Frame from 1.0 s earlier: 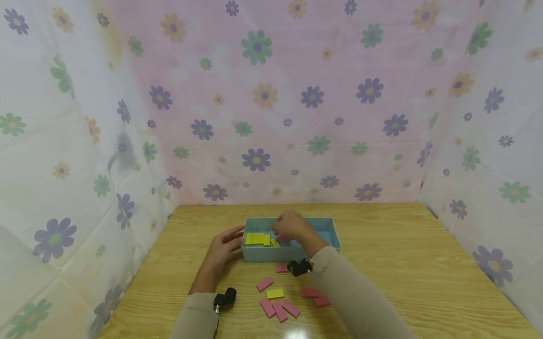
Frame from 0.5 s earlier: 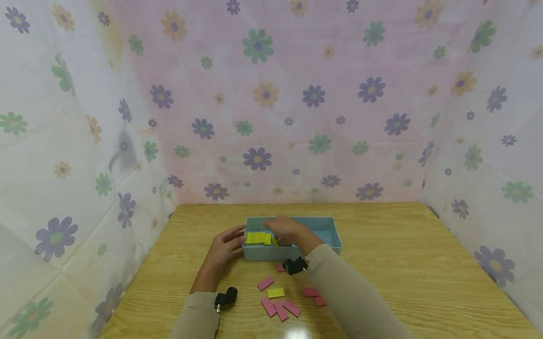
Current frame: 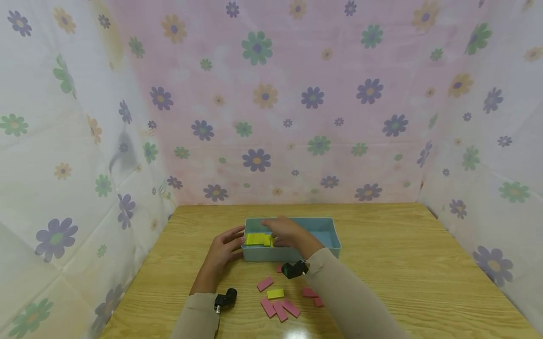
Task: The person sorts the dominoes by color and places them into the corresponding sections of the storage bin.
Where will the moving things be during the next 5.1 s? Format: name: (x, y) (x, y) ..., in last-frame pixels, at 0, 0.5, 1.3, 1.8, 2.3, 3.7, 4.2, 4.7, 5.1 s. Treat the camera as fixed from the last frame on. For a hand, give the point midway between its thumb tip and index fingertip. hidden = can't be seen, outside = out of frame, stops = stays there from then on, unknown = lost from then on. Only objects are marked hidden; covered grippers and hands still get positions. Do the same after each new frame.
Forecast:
yellow domino: (275, 294) (275, 294) (275, 294) (275, 294) (275, 294) (275, 294) (282, 285) stops
right hand: (273, 221) (266, 231) (266, 234) (270, 232) (281, 253) (281, 294) (287, 287) stops

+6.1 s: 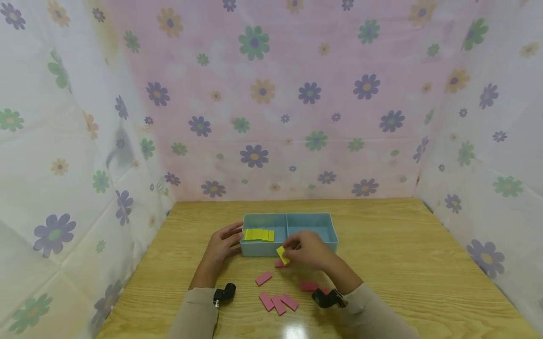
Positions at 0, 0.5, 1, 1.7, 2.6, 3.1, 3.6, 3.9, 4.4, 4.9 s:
yellow domino: (283, 255) (281, 237) (282, 227) (280, 222) (281, 226) (280, 225) (279, 238) stops
right hand: (287, 253) (286, 235) (286, 225) (285, 221) (286, 225) (286, 225) (286, 224) (284, 217) (269, 216) (269, 218)

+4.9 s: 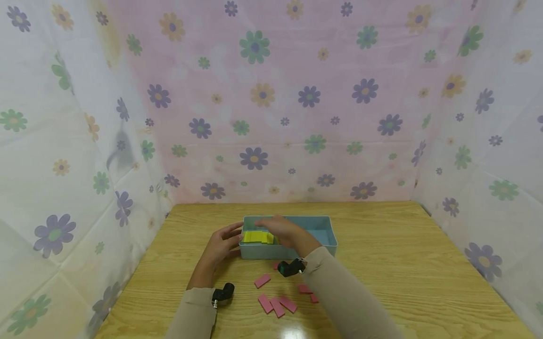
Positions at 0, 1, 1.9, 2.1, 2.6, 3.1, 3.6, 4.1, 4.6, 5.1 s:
left hand: (247, 230) (247, 230) (247, 230) (247, 230) (246, 230) (246, 230) (247, 230) (246, 256) (266, 272) (273, 277)
right hand: (268, 220) (267, 222) (316, 215) (328, 217) (334, 222) stops

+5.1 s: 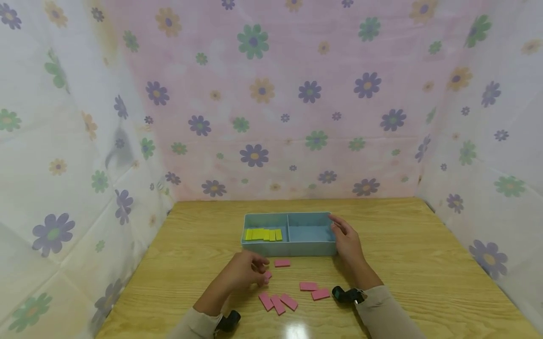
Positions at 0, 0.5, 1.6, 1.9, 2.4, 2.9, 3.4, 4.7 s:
pink domino: (266, 277) (267, 277) (269, 277) (273, 270) (281, 254) (286, 239) (294, 231) (317, 225)
left hand: (274, 275) (274, 278) (277, 275) (280, 269) (287, 254) (291, 238) (300, 229) (322, 223)

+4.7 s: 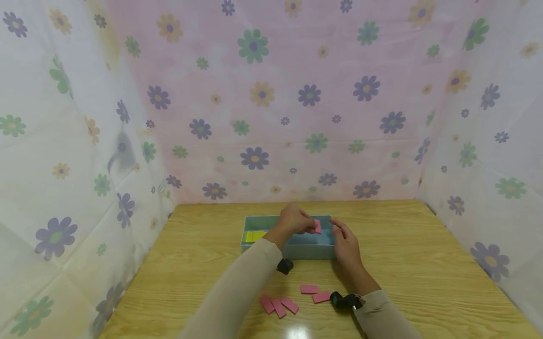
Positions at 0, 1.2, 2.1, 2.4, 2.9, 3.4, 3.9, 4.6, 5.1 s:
pink domino: (317, 227) (325, 234) (326, 235) (327, 237) stops
left hand: (322, 225) (331, 232) (332, 231) (330, 230) (330, 218) (332, 219) (328, 211) (301, 214) (291, 242)

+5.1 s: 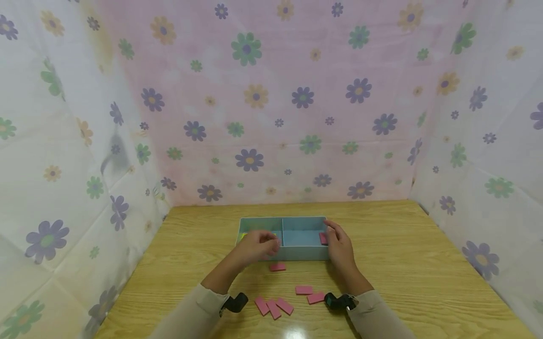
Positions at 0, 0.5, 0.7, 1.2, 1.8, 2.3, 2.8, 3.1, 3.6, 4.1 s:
pink domino: (278, 267) (278, 267) (279, 268) (281, 273) (283, 274) (284, 275) (284, 274) (286, 270) (293, 259) (301, 241)
left hand: (285, 243) (286, 260) (286, 262) (287, 267) (290, 276) (291, 278) (290, 277) (290, 270) (299, 257) (308, 239)

